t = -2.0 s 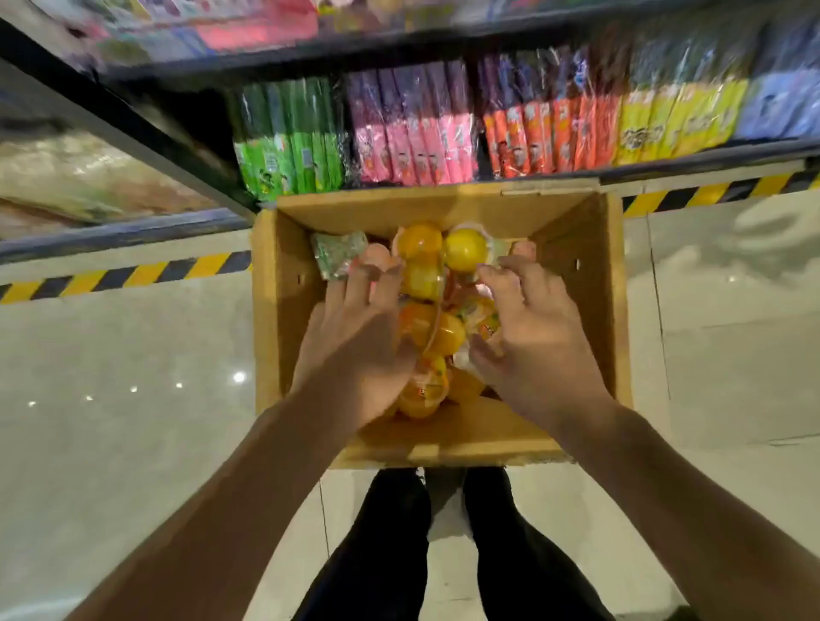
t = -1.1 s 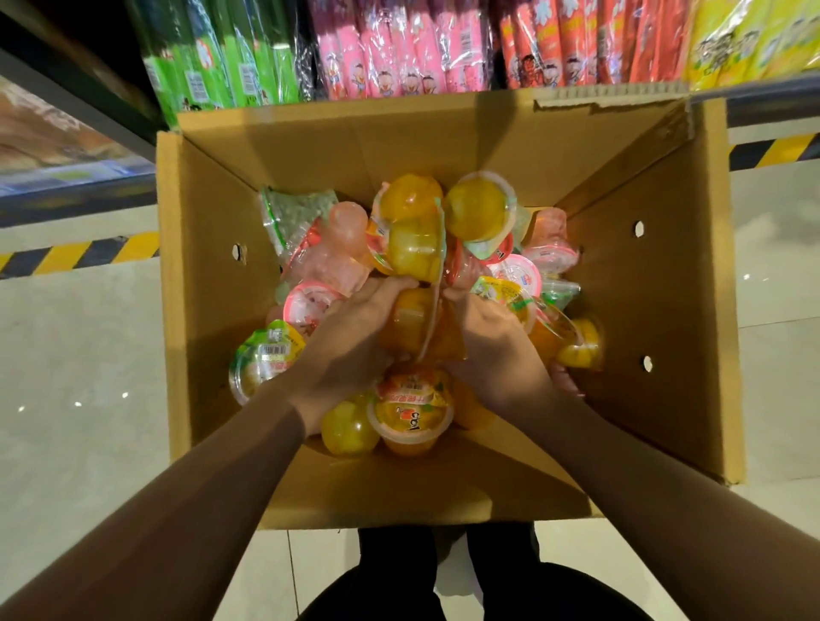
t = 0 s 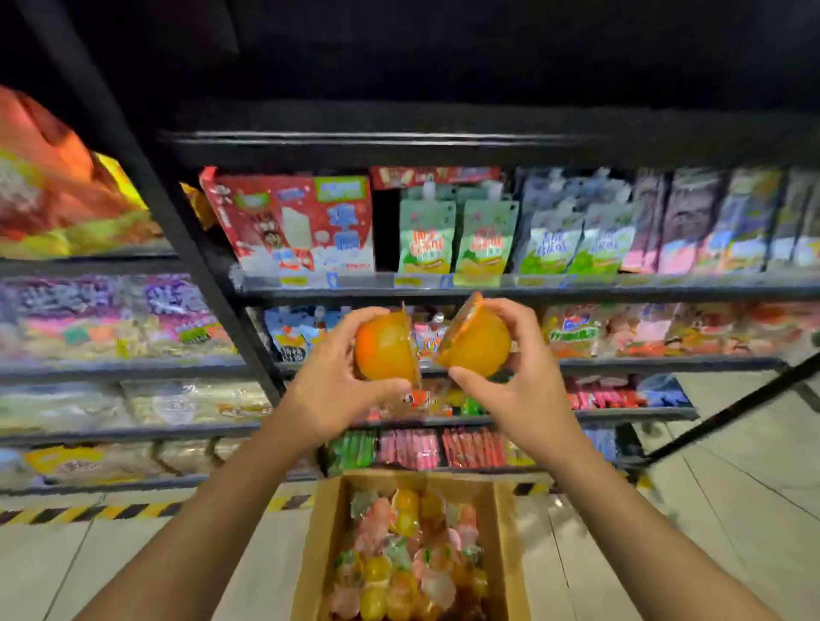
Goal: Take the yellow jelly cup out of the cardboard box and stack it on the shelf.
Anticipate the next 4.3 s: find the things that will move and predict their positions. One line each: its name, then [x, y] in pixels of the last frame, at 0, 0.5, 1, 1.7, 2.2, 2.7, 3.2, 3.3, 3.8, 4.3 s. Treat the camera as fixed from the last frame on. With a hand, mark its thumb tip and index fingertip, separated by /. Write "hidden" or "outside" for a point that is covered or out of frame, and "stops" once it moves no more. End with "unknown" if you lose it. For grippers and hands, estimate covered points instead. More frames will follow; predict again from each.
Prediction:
orange jelly cup: [387, 347] [307, 48] [304, 34] [267, 58] [287, 63] [270, 66] [278, 78] [278, 74] [266, 63] [273, 55]
orange jelly cup: [475, 339] [517, 49] outside outside [334, 5] outside outside [270, 1] [270, 1] outside
left hand: [411, 391]/[391, 318] [342, 40]/[308, 19] [325, 85]/outside [296, 67]/[260, 34] [312, 85]/[260, 19] [305, 82]/[258, 29] [288, 90]/[241, 31] [275, 95]/[224, 30] [272, 131]/[269, 81] [284, 104]/[275, 69]
right hand: [451, 368]/[485, 303] [472, 115]/outside outside outside outside [251, 20]/outside [263, 41]/outside [286, 50]/outside [296, 134]/[295, 79] [290, 109]/[287, 67]

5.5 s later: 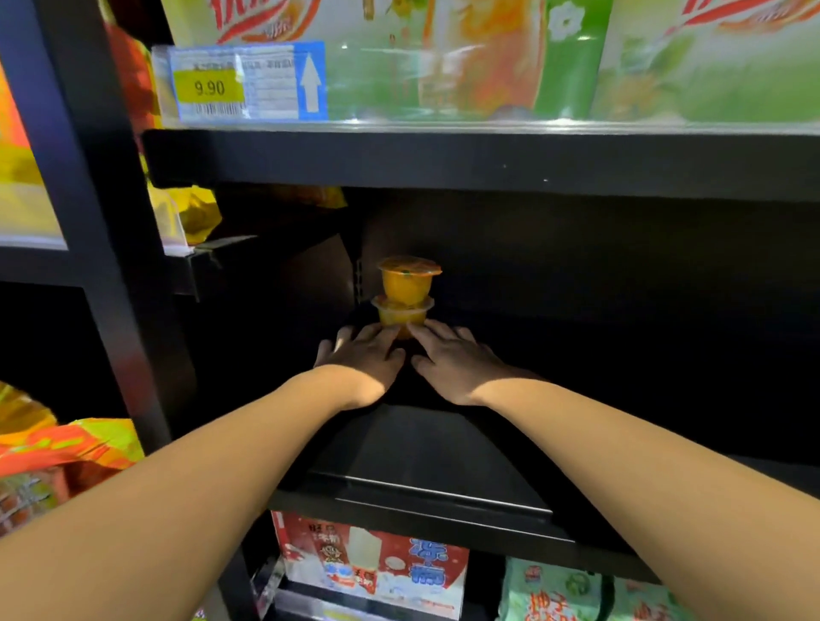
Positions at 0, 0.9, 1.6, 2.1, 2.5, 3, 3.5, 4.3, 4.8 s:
orange jelly cup: [402, 314] [394, 299] stops
left hand: [402, 345]/[397, 321] [396, 329]/[391, 313] [435, 422]/[426, 338] outside outside outside outside outside outside
right hand: [410, 354]/[408, 320] [399, 333]/[401, 305] [450, 448]/[463, 356] outside outside outside outside outside outside

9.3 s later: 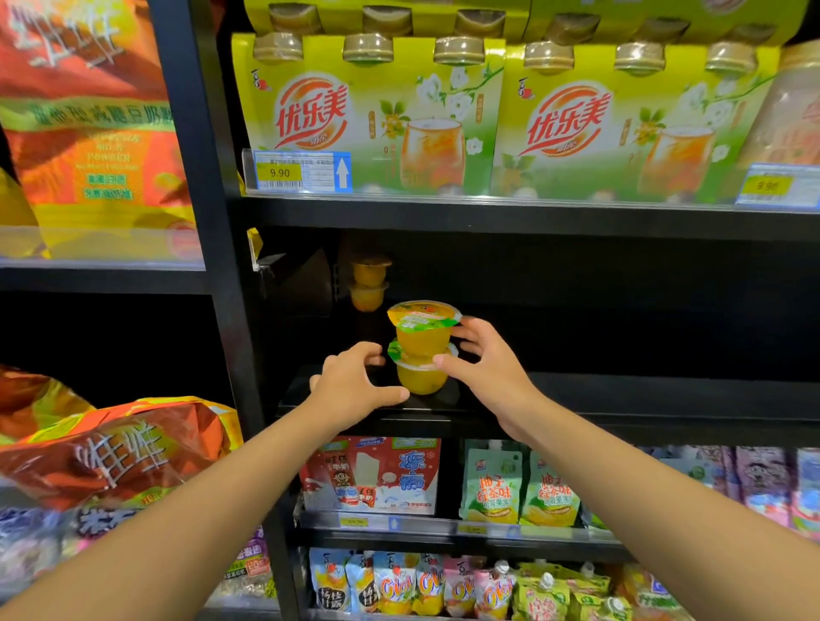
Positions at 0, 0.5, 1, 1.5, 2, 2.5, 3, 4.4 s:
yellow jelly cup with green-trimmed lid: [422, 369] [422, 369] [424, 359] [420, 328] [417, 309] [422, 298] stops
yellow jelly cup with green-trimmed lid: [423, 328] [424, 330] [425, 321] [420, 297] [417, 282] [421, 273] stops
left hand: [409, 388]/[379, 346] [418, 406]/[416, 368] [423, 391]/[421, 355] [420, 350]/[411, 345] [421, 323]/[416, 309] [425, 312]/[417, 302] [425, 301]/[419, 298] outside/[437, 612]
right hand: [431, 355]/[454, 317] [454, 402]/[452, 361] [440, 396]/[433, 357] [433, 352]/[428, 335] [425, 326]/[422, 309] [426, 316]/[427, 298] [430, 310]/[432, 312] outside/[475, 612]

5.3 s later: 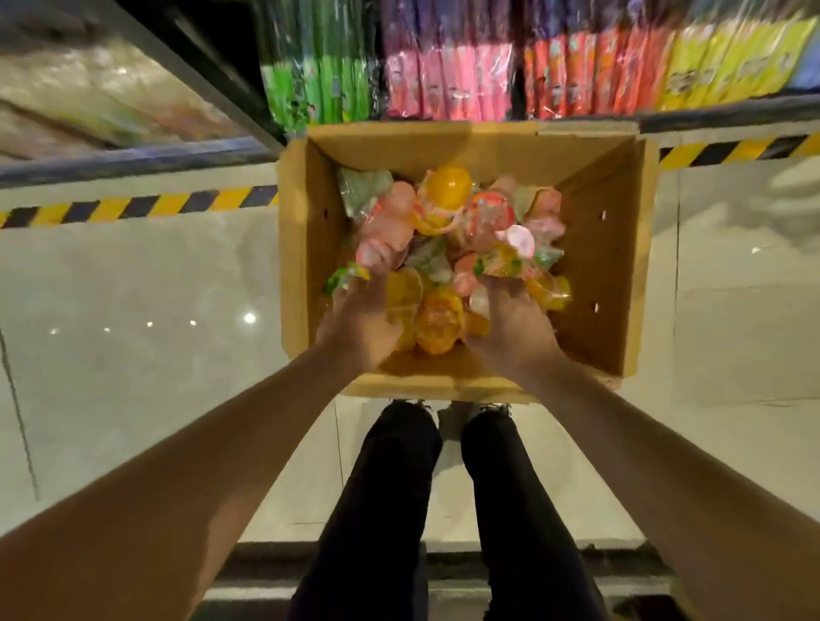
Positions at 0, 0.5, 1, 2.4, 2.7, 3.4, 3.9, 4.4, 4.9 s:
left hand: [405, 318]/[383, 284] [413, 344]/[377, 303] [411, 344]/[388, 309] unknown
right hand: [465, 333]/[482, 274] [416, 343]/[442, 307] [424, 334]/[445, 293] unknown

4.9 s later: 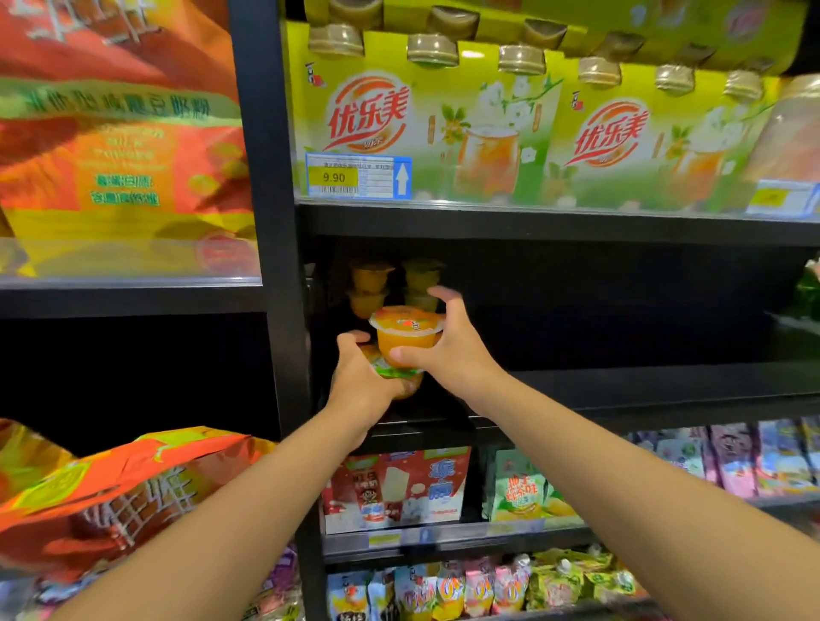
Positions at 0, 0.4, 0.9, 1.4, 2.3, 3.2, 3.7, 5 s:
yellow jelly cup with green-trimmed lid: [395, 371] [393, 370] [397, 369] [401, 373] [385, 334] [381, 324] [381, 324] hidden
orange jelly cup: [407, 333] [399, 328] [399, 330] [403, 333] [387, 301] [382, 292] [382, 292] hidden
left hand: [417, 380]/[374, 337] [414, 378]/[364, 331] [403, 393]/[358, 354] [418, 405]/[395, 370] [399, 357]/[376, 360] [395, 361]/[376, 342] [437, 418]/[425, 370] outside
right hand: [390, 354]/[426, 289] [385, 352]/[421, 287] [437, 360]/[451, 328] [437, 401]/[416, 378] [406, 356]/[396, 342] [407, 358]/[395, 343] [472, 402]/[455, 368] outside

